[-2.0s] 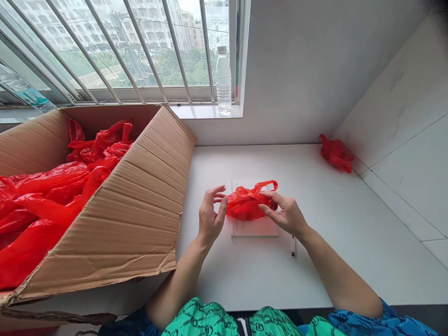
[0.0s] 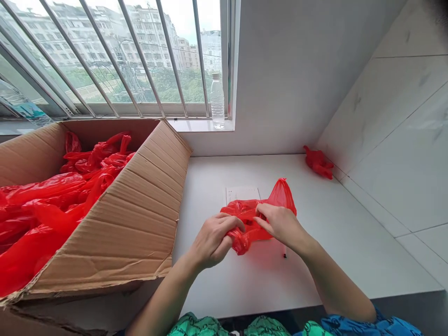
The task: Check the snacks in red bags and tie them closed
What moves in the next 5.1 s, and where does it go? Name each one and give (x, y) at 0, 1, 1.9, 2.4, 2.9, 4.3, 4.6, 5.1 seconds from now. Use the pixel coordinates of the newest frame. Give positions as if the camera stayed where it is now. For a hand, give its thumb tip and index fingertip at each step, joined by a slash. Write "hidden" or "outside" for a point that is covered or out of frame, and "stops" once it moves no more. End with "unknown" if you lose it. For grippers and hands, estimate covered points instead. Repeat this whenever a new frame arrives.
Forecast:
brown and white patterned snack packet: hidden hidden hidden (253, 217) (251, 217) (248, 210) (249, 209) (253, 218)
left hand: (229, 234)/(243, 237) (230, 235)/(236, 210) (238, 221)/(239, 216) (239, 221)/(240, 214) (236, 215)/(237, 209) (236, 211)/(235, 218) (232, 209)/(234, 216) (232, 212)/(231, 212)
right hand: (256, 218)/(259, 220) (264, 228)/(260, 207) (249, 212)/(245, 211) (257, 203)/(252, 205) (256, 209)/(257, 214) (251, 200)/(250, 211) (253, 198)/(251, 211) (253, 223)/(246, 215)

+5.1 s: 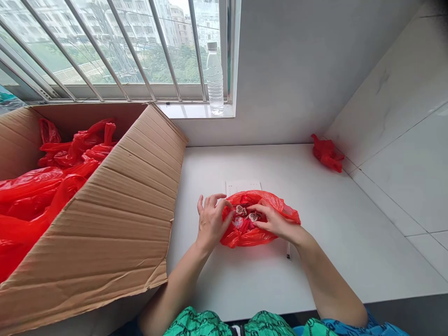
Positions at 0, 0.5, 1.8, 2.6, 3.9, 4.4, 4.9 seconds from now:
brown and white patterned snack packet: (254, 217) (260, 207) (256, 224) stops
left hand: (231, 210)/(230, 210) (231, 211)/(232, 210) (232, 217)/(233, 202) (229, 222)/(238, 199) (238, 215)/(241, 213) (235, 218)/(241, 218) (233, 214)/(238, 217)
right hand: (254, 222)/(247, 212) (259, 211)/(259, 208) (266, 202)/(259, 189) (263, 204)/(259, 202) (248, 217)/(243, 215) (246, 216)/(244, 203) (251, 211)/(248, 205)

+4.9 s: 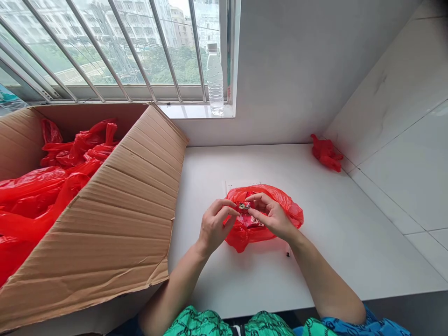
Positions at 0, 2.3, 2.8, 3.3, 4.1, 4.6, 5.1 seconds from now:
red plastic snack bag: (260, 217) (259, 222) (259, 222) (259, 221) (259, 221) (275, 207) (265, 224)
red printed snack packet: hidden (244, 214) (244, 214) (243, 210) (251, 207) (251, 207) hidden
left hand: (233, 212)/(238, 215) (238, 213)/(237, 198) (236, 212)/(236, 195) (233, 209)/(237, 203) (242, 249)/(235, 244) (221, 194)/(220, 193) (257, 165)/(272, 177)
right hand: (250, 209)/(247, 203) (254, 209)/(253, 216) unknown

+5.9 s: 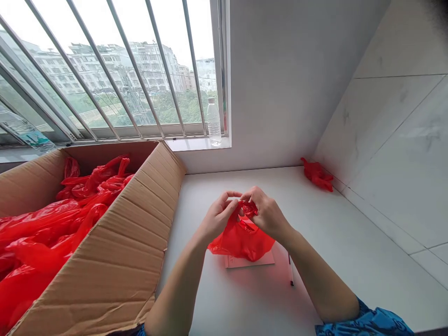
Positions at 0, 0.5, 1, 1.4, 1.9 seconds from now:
left hand: (240, 199)/(243, 197) (232, 196)/(235, 194) (222, 192)/(213, 183) (248, 225)/(243, 208) (243, 225)/(240, 212)
right hand: (249, 209)/(243, 203) (257, 211)/(268, 216) (276, 215)/(269, 209) (248, 239)/(242, 206) (245, 237)/(242, 211)

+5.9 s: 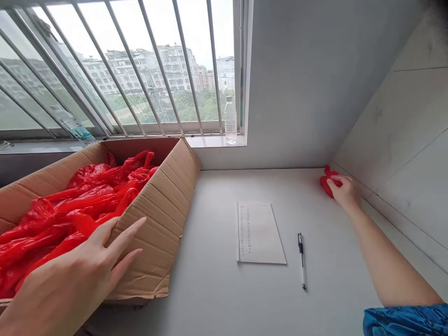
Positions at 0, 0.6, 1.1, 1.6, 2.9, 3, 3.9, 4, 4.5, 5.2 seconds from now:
red plastic snack bag: (330, 183) (256, 228) (262, 221) (256, 208) (263, 212) (261, 212) (261, 216) (259, 220) (262, 219) (263, 220)
right hand: (329, 180)/(329, 178) (276, 222)/(273, 227) (270, 217)/(269, 220) (287, 210)/(286, 210) (273, 221)/(263, 218) (269, 222)/(264, 229) (269, 229)/(259, 210) (275, 239)/(263, 210) (269, 215)/(263, 213) (264, 220)/(260, 220)

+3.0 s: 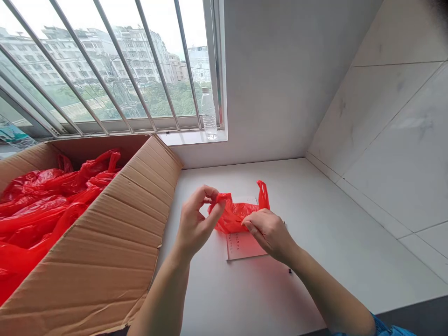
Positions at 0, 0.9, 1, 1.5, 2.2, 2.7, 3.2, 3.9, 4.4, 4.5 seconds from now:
red plastic snack bag: (237, 216) (242, 216) (241, 219) (244, 219) (245, 220) (248, 221) (245, 224) stops
dark red snack packet with white lettering: hidden hidden hidden hidden hidden (242, 214) (252, 202) (247, 212) (253, 203) (254, 203)
left hand: (223, 201)/(220, 205) (233, 219)/(234, 216) (231, 226)/(226, 208) (232, 210)/(228, 212) (234, 218)/(229, 210) (235, 211)/(238, 202) (231, 242)/(232, 230) (241, 205)/(239, 212) (238, 207)/(236, 216) (239, 224)/(232, 226)
right hand: (248, 223)/(243, 231) (251, 228)/(240, 210) (257, 237)/(245, 209) (250, 214)/(244, 213) (245, 219)/(242, 219) (249, 208)/(247, 211) (259, 200)/(259, 203) (255, 203)/(256, 212) (253, 205)/(256, 207) (254, 204)/(259, 207)

